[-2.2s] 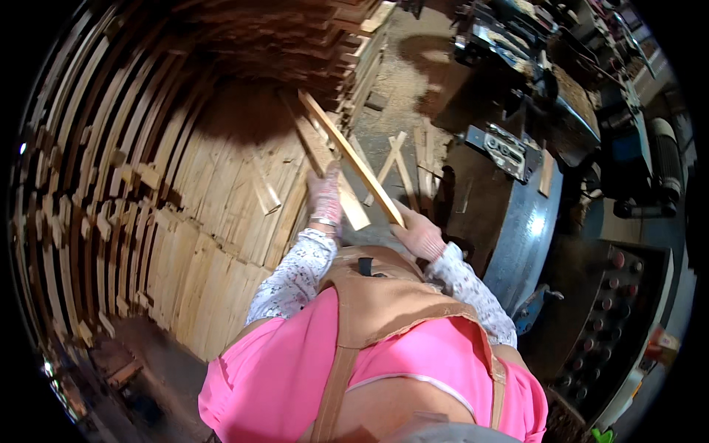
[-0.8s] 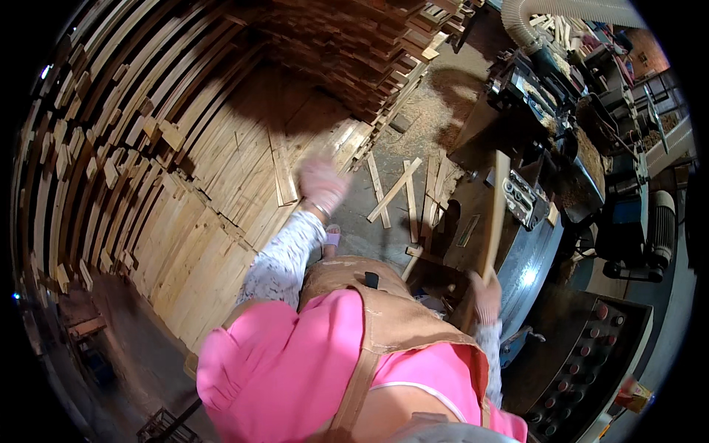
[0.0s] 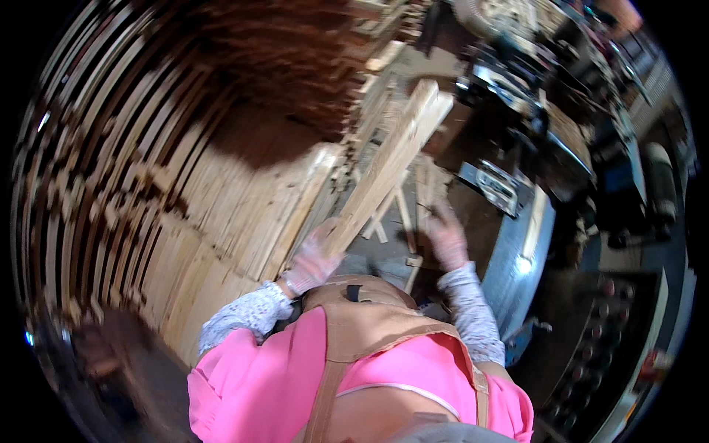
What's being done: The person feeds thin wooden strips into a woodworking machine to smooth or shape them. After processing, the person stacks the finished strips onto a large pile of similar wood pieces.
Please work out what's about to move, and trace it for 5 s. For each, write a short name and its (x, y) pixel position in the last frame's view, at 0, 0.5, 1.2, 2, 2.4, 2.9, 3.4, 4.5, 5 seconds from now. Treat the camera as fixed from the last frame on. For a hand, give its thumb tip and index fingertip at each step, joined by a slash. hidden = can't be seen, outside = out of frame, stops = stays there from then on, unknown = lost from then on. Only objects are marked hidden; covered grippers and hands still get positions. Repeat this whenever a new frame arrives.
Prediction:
thin wooden strip: (382, 163) (474, 197) (468, 144) (537, 230) (511, 214) hidden hidden hidden hidden
thin wooden strip: (399, 166) (520, 269) (530, 200) hidden hidden hidden hidden hidden hidden
thin wooden strip: hidden hidden hidden (246, 181) (307, 169) (419, 188) (510, 266) (525, 262) (528, 244)
thin wooden strip: hidden hidden hidden hidden hidden hidden hidden (230, 178) (266, 148)
left hand: (345, 255)/(337, 224) (440, 250)/(447, 227) (340, 162)/(337, 157) (242, 182)/(252, 184) (327, 174)/(332, 178) (223, 157)/(219, 154) (226, 166)/(221, 159) (237, 189)/(219, 178) (270, 221)/(246, 202)
right hand: (436, 218)/(443, 199) (487, 318)/(504, 313) (468, 205)/(469, 200) (530, 260)/(537, 261) (387, 241)/(389, 204) (442, 286)/(457, 255) (468, 343)/(499, 334) (486, 334)/(504, 329) (507, 291)/(517, 285)

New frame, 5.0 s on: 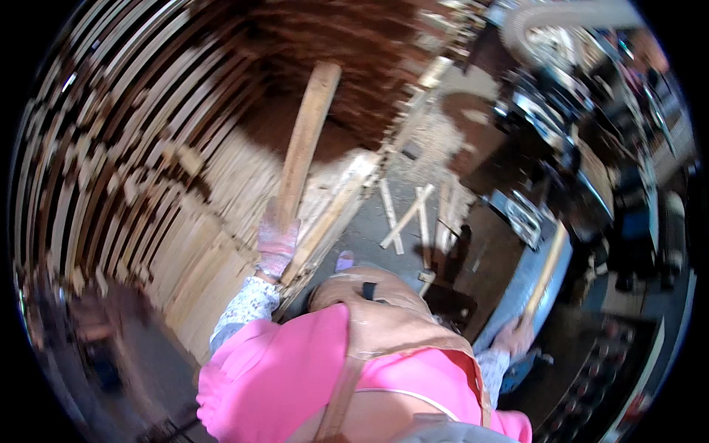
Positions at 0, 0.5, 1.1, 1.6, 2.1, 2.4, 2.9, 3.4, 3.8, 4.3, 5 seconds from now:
thin wooden strip: (544, 276) (566, 262) hidden hidden hidden hidden hidden hidden hidden hidden hidden
thin wooden strip: (305, 146) (547, 192) (577, 256) (516, 304) (549, 260) (556, 244) hidden hidden hidden hidden hidden
thin wooden strip: hidden hidden hidden hidden hidden hidden hidden (511, 330) (585, 234) (512, 321) (569, 281)
left hand: (299, 222)/(276, 198) (508, 274)/(511, 243) (452, 260)/(448, 240) (455, 160)/(454, 132) (503, 15)/outside unknown
right hand: (518, 319)/(527, 315) (480, 287)/(511, 272) (528, 305)/(542, 306) (476, 361)/(493, 356) (517, 299)/(526, 294) (527, 264)/(534, 261) (524, 193)/(531, 163) (461, 378)/(482, 372) (539, 283)/(556, 280) (466, 373)/(484, 371) (536, 237)/(559, 222)

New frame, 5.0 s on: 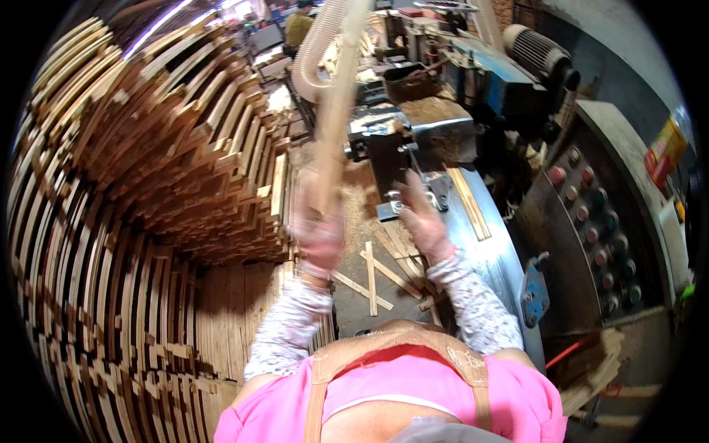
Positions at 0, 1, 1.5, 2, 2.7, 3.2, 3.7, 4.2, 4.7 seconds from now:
thin wooden strip: (340, 102) (460, 171) (482, 235) (466, 204) hidden hidden hidden hidden hidden
thin wooden strip: hidden hidden (127, 71) (281, 94) (486, 207) (476, 226) (482, 228) (476, 200) hidden
thin wooden strip: hidden hidden hidden hidden hidden hidden (216, 24) (503, 29) (490, 267)
left hand: (327, 203)/(298, 174) (130, 98)/(101, 84) (100, 100)/(95, 84) (288, 192)/(260, 167) (340, 254)/(338, 234) (215, 49)/(209, 43) (192, 45)/(186, 46) (409, 90)/(398, 75) (408, 242)/(404, 222)
right hand: (406, 211)/(415, 181) (480, 242)/(496, 225) (499, 305)/(511, 289) (413, 214)/(421, 186) (495, 295)/(509, 277) (490, 306)/(502, 288) (493, 293)/(504, 276) (422, 214)/(452, 180) (490, 340)/(508, 319)

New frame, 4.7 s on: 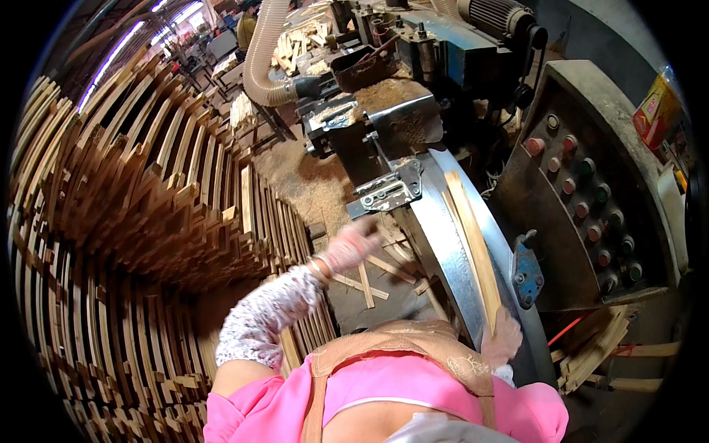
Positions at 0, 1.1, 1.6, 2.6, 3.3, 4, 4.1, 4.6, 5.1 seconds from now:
thin wooden strip: (475, 250) (456, 205) (438, 179) hidden hidden hidden hidden hidden hidden
thin wooden strip: hidden (171, 57) (456, 25) (435, 144) (447, 185) hidden hidden hidden hidden
thin wooden strip: hidden hidden hidden hidden (53, 147) (441, 182) (476, 239) hidden hidden
thin wooden strip: hidden hidden hidden hidden hidden hidden (66, 127) (50, 105) (374, 124)
left hand: (382, 239)/(376, 217) (137, 86)/(130, 95) (396, 110)/(383, 93) (51, 164)/(36, 143) (45, 200)/(38, 185) (53, 127)/(40, 127) (64, 130)/(52, 133) (48, 132)/(48, 132) (62, 142)/(60, 146)
right hand: (486, 324)/(503, 301) (478, 269)/(486, 254) (386, 218)/(412, 174) (459, 219)/(464, 202) (463, 221)/(470, 205) (471, 257)/(473, 237) (499, 296)/(503, 280) (382, 136)/(391, 112) (412, 183)/(412, 160)

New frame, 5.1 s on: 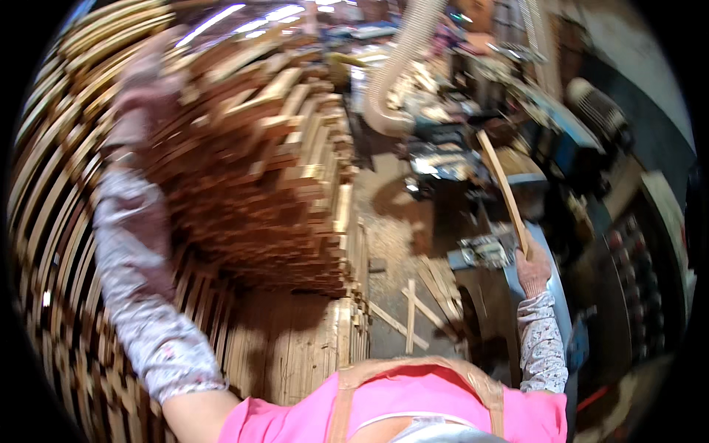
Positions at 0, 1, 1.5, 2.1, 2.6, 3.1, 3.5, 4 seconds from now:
thin wooden strip: (504, 193) (541, 242) hidden hidden hidden hidden hidden hidden
thin wooden strip: hidden (538, 194) (546, 258) (546, 324) (532, 260) (538, 248) hidden hidden
pair of thin wooden strips: hidden hidden hidden (164, 80) (137, 89) (508, 199) (553, 310) (536, 246)
left hand: (188, 62)/(183, 66) (469, 318)/(483, 289) (398, 268)/(407, 253) (133, 111)/(133, 97) (126, 132)/(114, 108) (486, 331)/(488, 309) (442, 352)/(445, 334) (170, 117)/(132, 102)
right hand: (522, 254)/(528, 234) (503, 277)/(519, 251) (543, 333)/(556, 321) (541, 383)/(553, 373) (537, 298)/(546, 285) (492, 291)/(511, 263) (536, 382)/(557, 365) (535, 319)/(548, 304)

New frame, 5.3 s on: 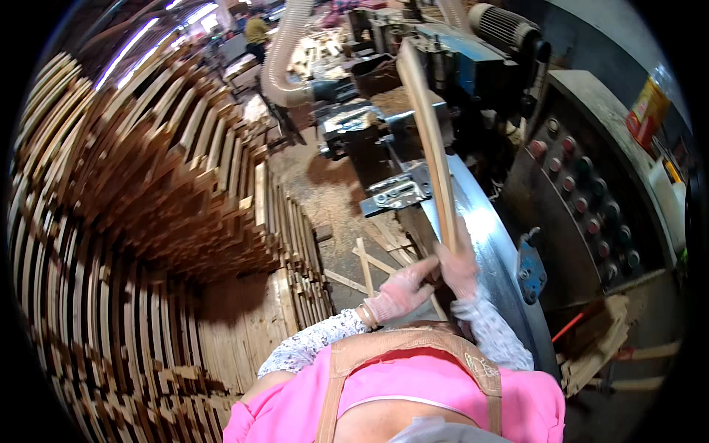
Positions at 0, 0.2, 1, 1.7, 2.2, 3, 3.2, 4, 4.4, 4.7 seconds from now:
thin wooden strip: (433, 146) (485, 260) (470, 213) (452, 186) (420, 179) hidden hidden hidden hidden hidden
pair of thin wooden strips: hidden hidden (70, 149) (59, 169) (149, 220) (452, 179) (437, 131) (467, 165) (459, 153) (491, 271)
thin wooden strip: hidden hidden hidden hidden hidden hidden hidden (66, 131) (60, 96) (173, 80)
left hand: (428, 285)/(432, 259) (405, 297)/(410, 275) (59, 184)/(50, 168) (62, 219)/(52, 225) (251, 295)/(248, 282) (367, 294)/(361, 272) (281, 219)/(259, 191) (53, 169)/(47, 166) (59, 170)/(55, 162) (142, 167)/(152, 152)
right hand: (441, 244)/(460, 217) (500, 332)/(514, 309) (491, 278)/(501, 269) (454, 216)/(467, 203) (270, 295)/(254, 237) (488, 261)/(503, 240) (469, 207)/(484, 187) (485, 253)/(500, 239) (475, 236)/(492, 220) (508, 346)/(520, 332)

